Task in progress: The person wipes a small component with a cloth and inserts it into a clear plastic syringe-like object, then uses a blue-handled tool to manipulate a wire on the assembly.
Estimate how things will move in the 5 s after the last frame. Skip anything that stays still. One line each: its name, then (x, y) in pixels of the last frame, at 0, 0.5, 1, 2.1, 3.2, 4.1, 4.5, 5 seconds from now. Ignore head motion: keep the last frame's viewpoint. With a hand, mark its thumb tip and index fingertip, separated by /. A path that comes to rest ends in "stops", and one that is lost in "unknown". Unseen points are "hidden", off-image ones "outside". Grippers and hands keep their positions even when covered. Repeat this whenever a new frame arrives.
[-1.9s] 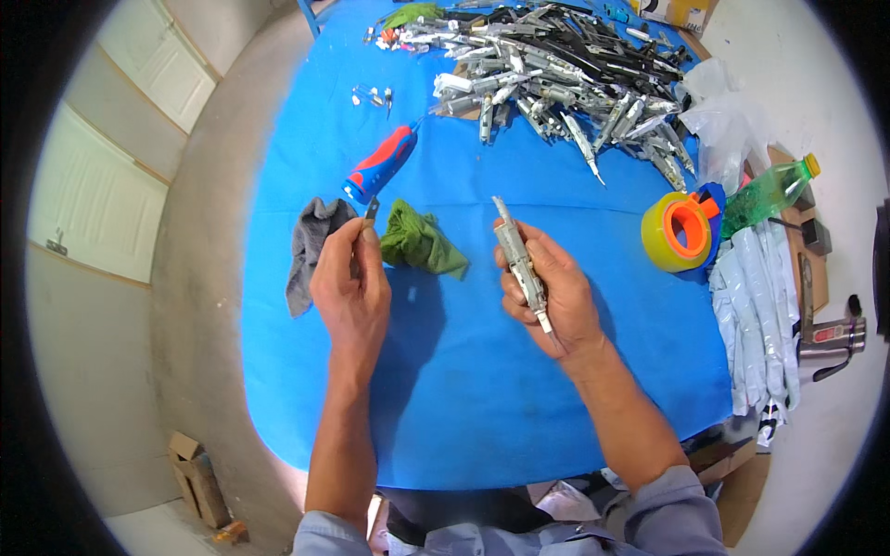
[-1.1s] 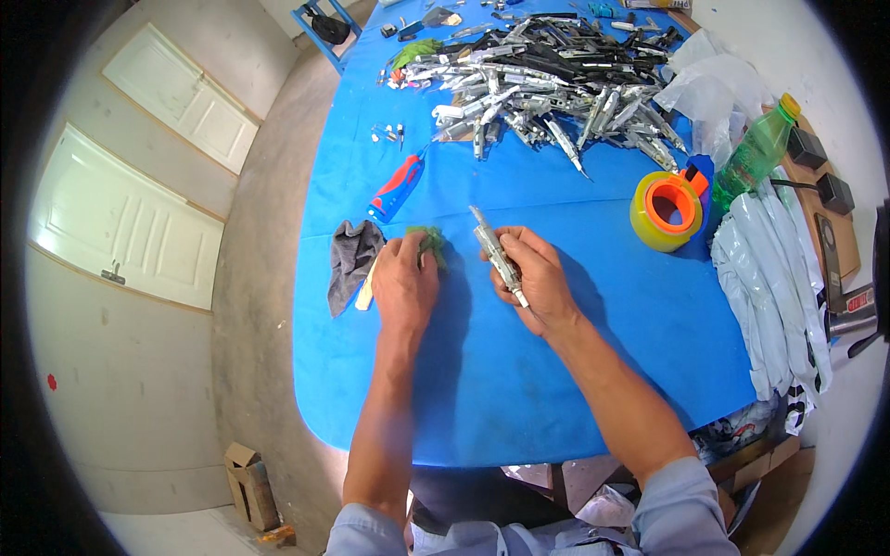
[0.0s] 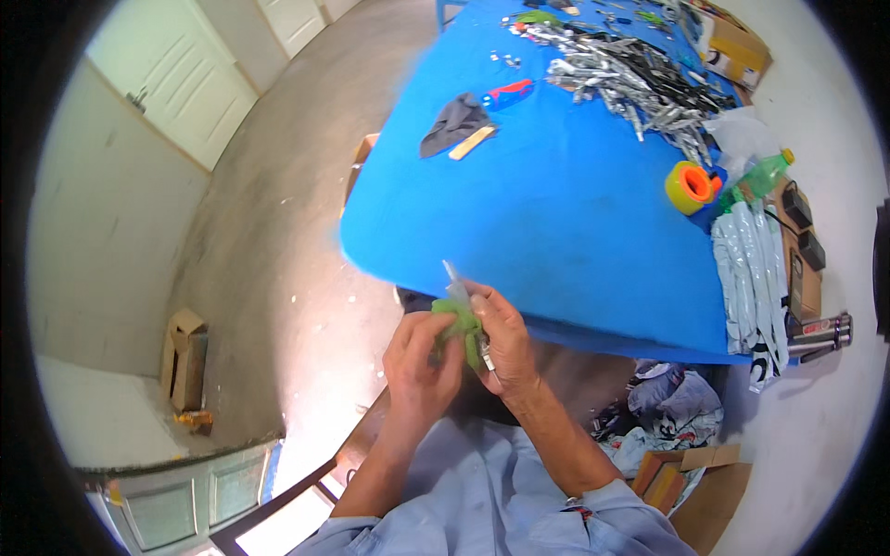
silver metal cylindrical component: (469, 314) (415, 347) (402, 360) (399, 376) (407, 367) (405, 375) (411, 380) (408, 373)
green cloth: (458, 327) (351, 339) (366, 338) (355, 369) (426, 395) (402, 378) (385, 350) (417, 383)
left hand: (455, 332)/(451, 318) (343, 338)/(342, 334) (355, 339)/(353, 333) (346, 369)/(342, 365) (423, 403)/(416, 395) (404, 387)/(394, 379) (379, 353)/(371, 347) (414, 390)/(406, 382)
right hand: (478, 298)/(455, 285) (420, 329)/(398, 322) (402, 353)/(397, 335) (390, 354)/(383, 361) (399, 344)/(386, 357) stops

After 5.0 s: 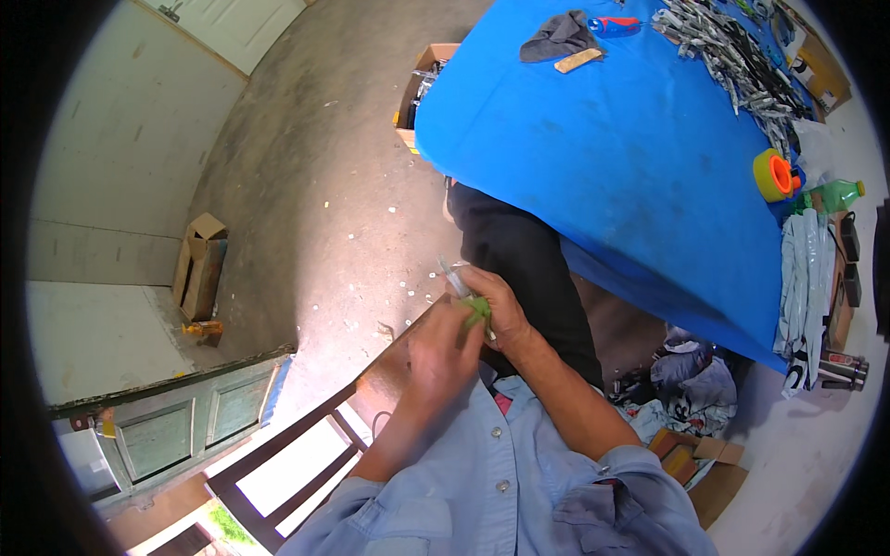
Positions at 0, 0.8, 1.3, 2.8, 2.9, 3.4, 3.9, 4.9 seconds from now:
silver metal cylindrical component: (467, 297) (469, 306) (471, 309) (469, 308) (470, 311) (470, 308) (472, 304) (495, 285)
green cloth: (476, 310) (446, 296) (458, 281) (449, 280) (451, 289) (448, 276) (465, 297) (467, 279)
left hand: (474, 318)/(468, 308) (437, 300)/(432, 293) (454, 279)/(447, 272) (445, 276)/(440, 276) (448, 288)/(443, 287) (443, 274)/(440, 274) (457, 297)/(453, 294) (459, 283)/(452, 277)
right hand: (465, 269)/(449, 280) (462, 262)/(455, 277) (468, 259)/(461, 271) (462, 266)/(458, 271) (462, 266)/(458, 272) (463, 269)/(456, 273) (469, 263)/(457, 271) (503, 244)/(479, 252)

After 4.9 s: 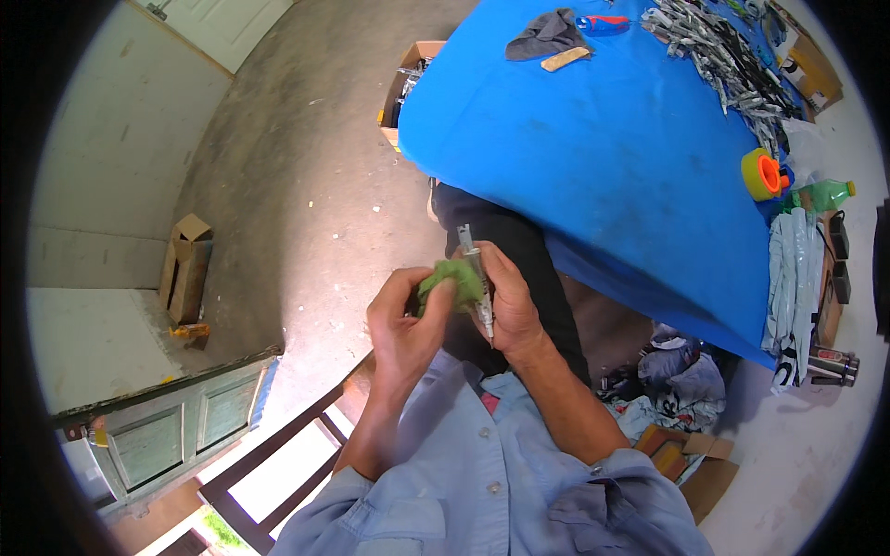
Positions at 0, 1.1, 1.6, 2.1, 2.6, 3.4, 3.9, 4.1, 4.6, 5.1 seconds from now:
silver metal cylindrical component: (480, 288) (489, 289) (491, 290) (493, 290) (496, 290) (495, 296) (492, 309) (493, 292) (496, 293) (499, 306)
green cloth: (452, 282) (497, 312) (476, 305) (500, 352) (514, 322) (511, 309) (501, 286) (504, 324) (508, 316) (505, 297)
left hand: (443, 286)/(436, 280) (481, 320)/(479, 306) (462, 313)/(457, 303) (483, 356)/(484, 345) (493, 333)/(494, 320) (488, 318)/(491, 303) (479, 296)/(483, 282) (480, 329)/(483, 315) (483, 321)/(486, 308) (486, 305)/(489, 292)
right hand: (487, 246)/(464, 254) (480, 248)/(471, 250) (476, 252)/(472, 249) (479, 247)/(477, 247) (480, 251)/(480, 251) (503, 242)/(481, 262) stops

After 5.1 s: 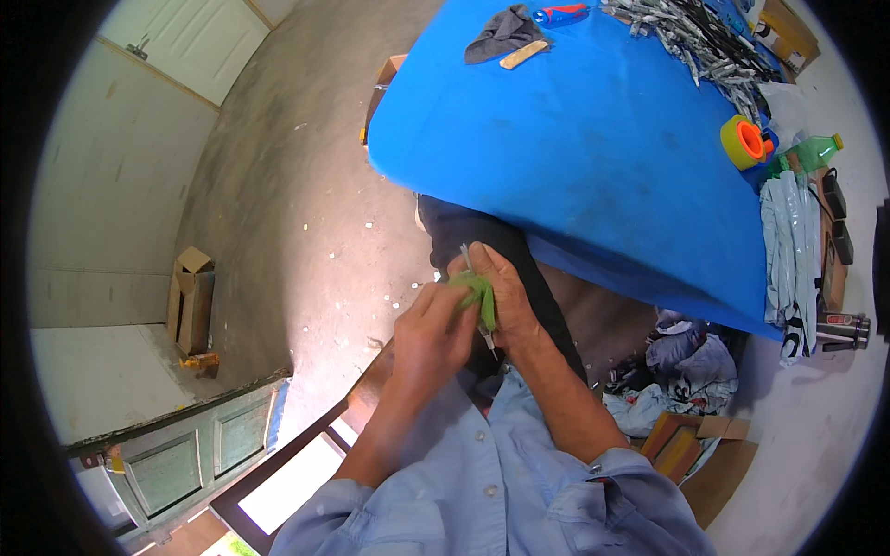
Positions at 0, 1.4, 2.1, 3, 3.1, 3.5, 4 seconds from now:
silver metal cylindrical component: (481, 306) (598, 93) (619, 84) stops
green cloth: (476, 295) (465, 45) (508, 34) stops
small blade with tan handle: (524, 54) (524, 54) (558, 34) (598, 58) stops
left hand: (467, 306)/(468, 293) (517, 78)/(511, 58) (556, 34)/(556, 43) (585, 66)/(591, 54) stops
right hand: (479, 242)/(461, 267) (605, 78)/(592, 67) (629, 75)/(612, 63) (616, 75)/(616, 68) stops

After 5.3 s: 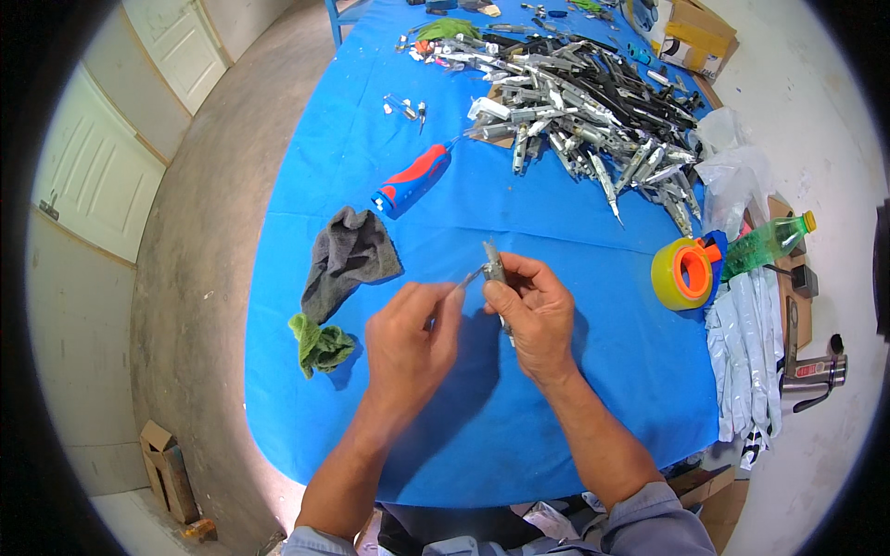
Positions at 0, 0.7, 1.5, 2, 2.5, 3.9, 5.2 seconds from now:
silver metal cylindrical component: (498, 289) (500, 292) (464, 297) (460, 296) (460, 299) (471, 311) (472, 309)
small blade with tan handle: (459, 286) (408, 261) (390, 285) stops
left hand: (457, 293)/(453, 292) (404, 270)/(399, 255) (452, 298)/(450, 291) (441, 292)/(438, 298) (445, 288)/(447, 301) (417, 283)/(416, 284) (457, 309)/(459, 314)
right hand: (488, 287)/(494, 259) (493, 282)/(490, 259) (464, 313)/(460, 282) (463, 313)/(458, 286) (464, 312)/(459, 286) (475, 323)/(467, 299) (480, 326)/(470, 297)

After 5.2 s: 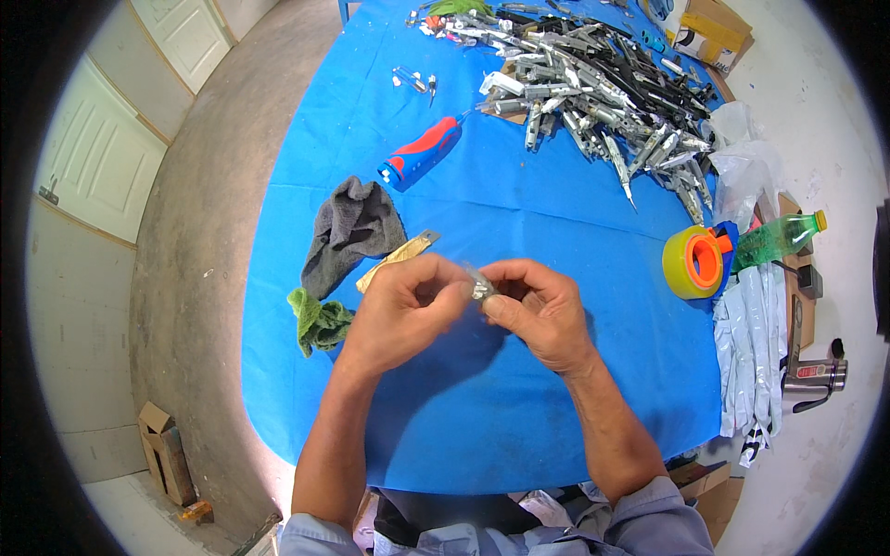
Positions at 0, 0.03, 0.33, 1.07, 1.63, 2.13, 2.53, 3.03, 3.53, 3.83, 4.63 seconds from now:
silver metal cylindrical component: (481, 288) (481, 288) (482, 287) (347, 530) (360, 539) (352, 527) (359, 529) (369, 527) (378, 534) (378, 532) (374, 544)
left hand: (466, 286)/(467, 293) (465, 286)/(466, 294) (460, 287)/(455, 297) (302, 491)/(305, 492) (314, 532)/(311, 524) (354, 541)/(348, 534) (356, 538)/(354, 535) (333, 527)/(333, 526) (309, 518)/(309, 513) (326, 524)/(325, 516) (363, 548)/(361, 543)
right hand: (490, 305)/(480, 275) (489, 306)/(479, 275) (490, 305)/(480, 274) (351, 534)/(328, 515) (360, 542)/(347, 527) (366, 532)/(353, 518) (372, 533)/(359, 518) (374, 533)/(361, 521) (380, 533)/(360, 521) (380, 529)/(361, 519) (384, 548)/(367, 538)

